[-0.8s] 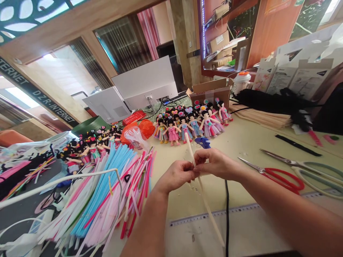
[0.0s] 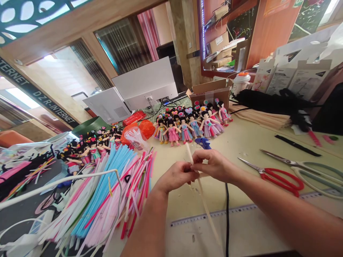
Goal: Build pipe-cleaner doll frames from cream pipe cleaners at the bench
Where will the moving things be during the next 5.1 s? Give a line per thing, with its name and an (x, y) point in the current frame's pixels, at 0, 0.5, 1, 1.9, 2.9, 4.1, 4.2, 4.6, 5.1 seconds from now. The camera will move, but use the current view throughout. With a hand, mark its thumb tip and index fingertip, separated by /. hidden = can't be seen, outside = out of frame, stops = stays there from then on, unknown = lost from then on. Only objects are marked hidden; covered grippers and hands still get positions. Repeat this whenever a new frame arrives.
cream pipe-cleaner doll frame: (193, 166) (183, 153) (186, 153) (182, 151) (190, 158) (192, 160) (190, 158) stops
left hand: (198, 176)/(197, 179) (186, 153)/(183, 155) (191, 154)/(188, 155) (185, 152)/(183, 154) (194, 158)/(190, 162) (195, 161)/(192, 163) (194, 159)/(191, 162) (193, 158)/(191, 160) (193, 158)/(193, 162)
right hand: (193, 163)/(195, 165) (190, 159)/(192, 156) (191, 156)/(199, 162) (192, 158)/(194, 161) (194, 155)/(195, 157) (195, 152)/(195, 154) (196, 148)/(193, 149) (191, 161)/(195, 160) (191, 160)/(194, 160)

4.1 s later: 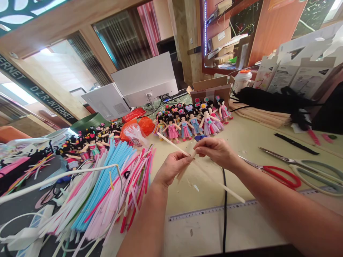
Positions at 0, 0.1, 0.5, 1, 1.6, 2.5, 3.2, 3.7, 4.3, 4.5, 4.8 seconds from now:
cream pipe-cleaner doll frame: (191, 157) (189, 155) (188, 154) (189, 154) (188, 153) (165, 146) (170, 145) (190, 156) (191, 159) (191, 159) (192, 155)
left hand: (195, 158)/(191, 160) (193, 156)/(190, 159) (192, 155)/(191, 157) (193, 155)/(192, 159) (192, 155)/(188, 155) (169, 145)/(167, 147) (173, 146)/(173, 148) (192, 157)/(194, 159) (194, 159)/(193, 163) (196, 161)/(192, 160) (191, 159)/(190, 148)
right hand: (194, 149)/(195, 151) (195, 145)/(192, 146) (191, 158)/(195, 157) (190, 157)/(194, 157) (189, 153)/(192, 155) (197, 137)/(192, 151) (207, 132)/(189, 141) (188, 162)/(186, 159) (189, 164)/(195, 164) (188, 163)/(196, 166) (189, 158)/(195, 161)

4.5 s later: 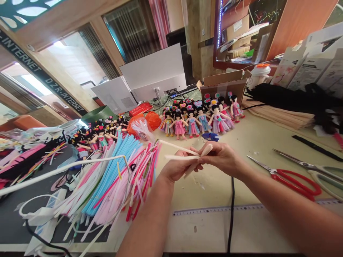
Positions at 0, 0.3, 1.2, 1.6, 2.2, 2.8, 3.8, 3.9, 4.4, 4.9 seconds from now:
cream pipe-cleaner doll frame: (199, 156) (200, 152) (199, 159) (199, 152) (199, 153) (199, 155) (201, 151) (202, 150) (200, 150) (196, 148)
left hand: (204, 159)/(200, 158) (199, 156)/(198, 145) (176, 141)/(182, 142) (178, 141)/(183, 142) (174, 140)/(179, 141) (174, 140)/(177, 141) (157, 136)/(163, 135) (155, 133)/(162, 134) (199, 148)/(204, 153) (200, 149)/(197, 150)
right hand: (197, 160)/(204, 163) (197, 155)/(203, 159) (198, 162)/(201, 166) (196, 154)/(198, 157) (196, 155)/(198, 159) (196, 156)/(199, 160) (199, 151)/(205, 155) (199, 151)/(204, 154) (198, 151)/(201, 155) (201, 147)/(199, 138)

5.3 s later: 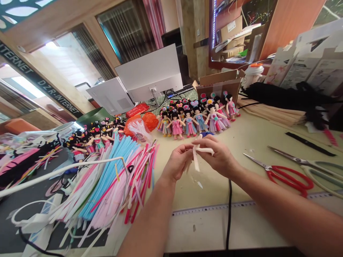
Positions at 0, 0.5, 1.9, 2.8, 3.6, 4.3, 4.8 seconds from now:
cream pipe-cleaner doll frame: (195, 148) (192, 148) (186, 145) (190, 147) (195, 149) (188, 147) (187, 148)
left hand: (199, 149)/(196, 148) (196, 148)/(193, 149) (190, 145)/(186, 148) (193, 149)/(191, 151) (199, 151)/(196, 151) (190, 148)/(189, 149) (189, 149)/(188, 150)
right hand: (198, 150)/(193, 147) (197, 151)/(195, 153) (198, 151)/(189, 147) (197, 156)/(190, 159) (199, 143)/(199, 142) (199, 148)/(197, 143) (197, 157)/(191, 158)

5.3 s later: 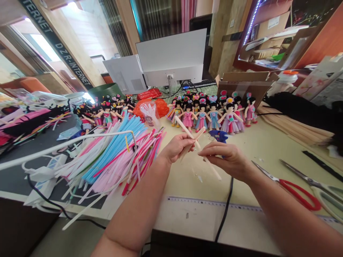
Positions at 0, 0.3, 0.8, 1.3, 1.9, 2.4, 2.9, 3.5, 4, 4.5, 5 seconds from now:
left hand: (197, 142)/(195, 143) (197, 142)/(194, 143) (196, 140)/(192, 140) (196, 139)/(193, 138) (198, 139)/(193, 137) (200, 139)/(194, 139) (201, 142)/(194, 139) (201, 136)/(193, 140) (199, 133)/(193, 137) stops
right hand: (204, 156)/(197, 157) (203, 158)/(195, 159) (201, 155)/(200, 158) (204, 148)/(205, 150) (205, 146)/(209, 151) (207, 146)/(211, 151) (207, 147)/(212, 152) (206, 146)/(211, 150) (207, 142)/(206, 141) (205, 144)/(205, 146) (206, 144)/(206, 147)

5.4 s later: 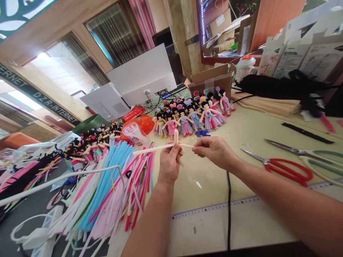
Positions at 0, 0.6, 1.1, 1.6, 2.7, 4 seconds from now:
cream pipe-cleaner doll frame: (176, 145) (176, 144) (176, 144) (166, 141) (169, 141) (174, 141)
blue hot glue gun: (204, 133) (204, 133) (204, 133) (204, 133) (193, 144) (191, 145)
left hand: (180, 142)/(178, 146) (178, 143)/(178, 145) (179, 143)/(178, 145) (169, 141)/(167, 143) (174, 143)/(172, 142) (179, 145)/(177, 143)
right hand: (192, 150)/(194, 153) (193, 147)/(196, 151) (193, 147)/(196, 151) (217, 128)/(210, 121) (193, 149)/(199, 148) (193, 150)/(199, 149)

